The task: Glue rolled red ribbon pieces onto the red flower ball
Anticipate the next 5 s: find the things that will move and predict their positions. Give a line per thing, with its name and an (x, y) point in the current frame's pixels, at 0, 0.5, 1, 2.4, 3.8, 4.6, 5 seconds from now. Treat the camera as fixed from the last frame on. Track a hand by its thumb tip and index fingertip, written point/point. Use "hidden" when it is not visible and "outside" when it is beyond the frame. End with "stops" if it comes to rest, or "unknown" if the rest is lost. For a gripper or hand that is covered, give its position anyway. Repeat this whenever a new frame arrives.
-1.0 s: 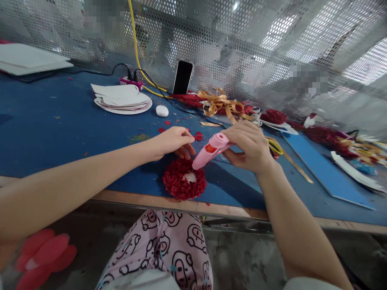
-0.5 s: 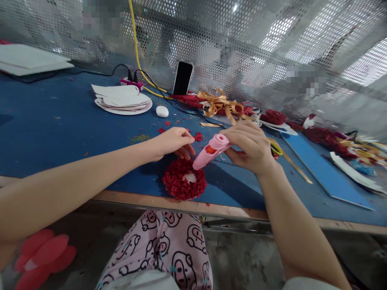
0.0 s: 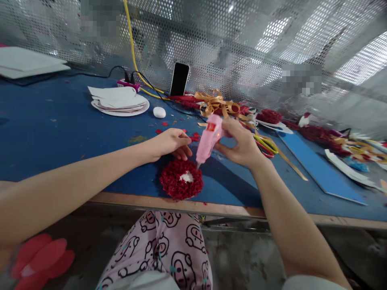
pink hot glue gun: (209, 139) (225, 134) hidden (227, 136) (227, 136) (227, 136) (229, 126)
rolled red ribbon piece: (190, 143) (198, 137) (200, 137) (188, 167) (186, 168) (187, 165) hidden
left hand: (194, 142)/(190, 144) (199, 139)/(195, 145) (201, 138)/(198, 144) (185, 166)/(188, 159) (184, 161)/(190, 159) (184, 155)/(192, 158) (185, 130)/(189, 134)
right hand: (213, 144)/(211, 130) (226, 134)/(231, 133) (202, 139)/(202, 137) (195, 169)/(191, 173) (199, 170)/(187, 174) (203, 159)/(192, 164) unknown

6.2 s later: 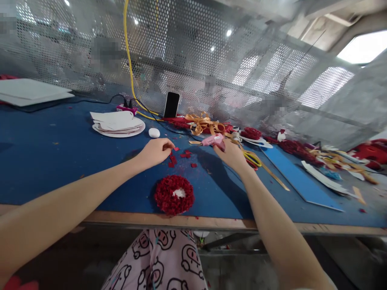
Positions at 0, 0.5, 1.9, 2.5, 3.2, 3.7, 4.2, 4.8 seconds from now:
pink hot glue gun: (214, 141) (207, 146) (206, 146) (202, 149) (210, 148) (216, 148) hidden hidden
small red ribbon piece: (176, 149) (178, 152) hidden hidden hidden (182, 152) (185, 157) (187, 157)
small red ribbon piece: (193, 165) (193, 165) (193, 165) (193, 165) (193, 165) (195, 165) (197, 156) (190, 158)
left hand: (169, 150)/(174, 150) (171, 154)/(179, 158) (188, 169)/(193, 168) (188, 168)/(194, 169) (185, 162)/(190, 164) (181, 148)/(183, 153) (186, 159)/(184, 165) (187, 157)/(186, 163)
right hand: (215, 146)/(218, 145) (212, 151)/(212, 146) (212, 151)/(212, 148) (214, 148)/(204, 140) (198, 168)/(198, 165) (197, 166)/(197, 170) (199, 156)/(199, 159) (195, 160)/(192, 160)

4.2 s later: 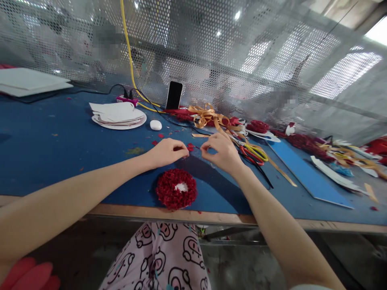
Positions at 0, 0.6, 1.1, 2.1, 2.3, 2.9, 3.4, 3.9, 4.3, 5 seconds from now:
small red ribbon piece: (188, 151) (190, 150) (192, 149) (196, 147) (196, 148) (196, 148) (196, 147) (196, 147) (197, 147) (194, 149)
small red ribbon piece: (201, 150) (193, 151) (193, 150) hidden hidden hidden hidden hidden hidden hidden
left hand: (189, 153)/(187, 158) (190, 150)/(189, 157) (191, 149)/(191, 155) (197, 152)/(195, 148) (197, 151)/(195, 147) (196, 151)/(196, 147) (197, 151)/(196, 146) (200, 152)/(197, 147) (198, 151)/(197, 146) (197, 153)/(194, 149)
right hand: (203, 150)/(202, 153) (198, 153)/(195, 154) (197, 154)/(194, 151) (201, 150)/(199, 150) (200, 150)/(199, 151) (199, 151)/(199, 153) (200, 150)/(200, 152) (200, 150)/(201, 153) (200, 151)/(201, 154) (198, 151)/(197, 151)

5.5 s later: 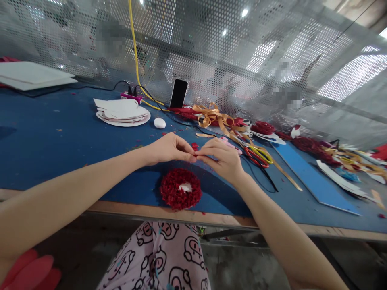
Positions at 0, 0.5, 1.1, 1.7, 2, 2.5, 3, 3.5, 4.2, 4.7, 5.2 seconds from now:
left hand: (198, 163)/(196, 159) (198, 160)/(197, 159) (197, 164)/(194, 164) (197, 156)/(194, 158) (195, 160)/(193, 162) (200, 155)/(196, 155) (203, 159)/(198, 160) (197, 155)/(194, 157) (196, 153)/(193, 157) (193, 150)/(190, 155) (195, 153)/(192, 157)
right hand: (199, 158)/(195, 155) (199, 157)/(198, 154) (197, 162)/(196, 159) (198, 158)/(197, 149) (198, 160)/(193, 155) (203, 153)/(203, 155) (202, 156)/(201, 158) (201, 158)/(196, 149) (223, 138)/(219, 143) (200, 150)/(200, 143) (197, 156)/(195, 152)

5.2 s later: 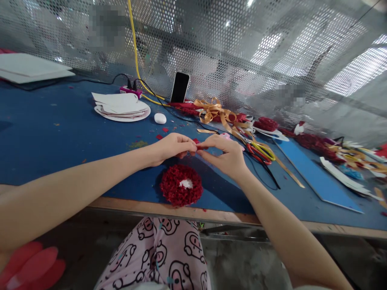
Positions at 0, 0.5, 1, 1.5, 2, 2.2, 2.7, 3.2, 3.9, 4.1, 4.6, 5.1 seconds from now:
pink hot glue gun: (228, 139) (228, 139) (222, 139) (222, 127) (204, 148) (199, 152) (200, 152) (199, 152) (205, 150) stops
small red ribbon piece: (198, 147) (199, 148) (195, 153) (184, 180) (179, 180) stops
left hand: (197, 149)/(194, 154) (201, 150)/(195, 154) (196, 157)/(193, 159) (177, 172)/(182, 165) (175, 180)/(177, 182) stops
right hand: (198, 152)/(196, 148) (201, 149)/(199, 148) (224, 144)/(229, 149) (222, 136)/(228, 128) (206, 154)/(207, 145) (204, 157)/(200, 146) (205, 154)/(200, 142) (206, 154)/(201, 143) (208, 153)/(204, 141) stops

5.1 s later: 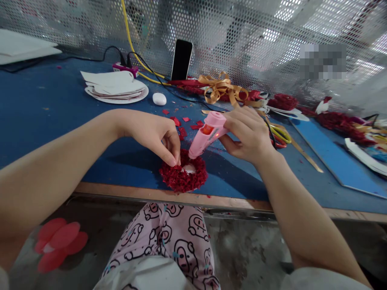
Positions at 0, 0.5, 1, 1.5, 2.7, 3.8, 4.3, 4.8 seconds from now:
pink hot glue gun: (208, 134) (208, 140) (228, 108) hidden (224, 122) stops
small red ribbon piece: (178, 167) (179, 167) (185, 153) (199, 130) (189, 158) (186, 158) (186, 159) (186, 161)
left hand: (173, 165)/(176, 167) (173, 166)/(178, 166) (183, 154)/(184, 156) (199, 134)/(197, 137) (185, 156)/(191, 152) (182, 155)/(193, 149) stops
right hand: (216, 133)/(208, 122) (216, 136)/(208, 129) (230, 119)/(233, 108) (207, 135)/(208, 122) (196, 159)/(192, 163) (191, 162)/(188, 165) (203, 159)/(189, 164) (201, 161)/(189, 166)

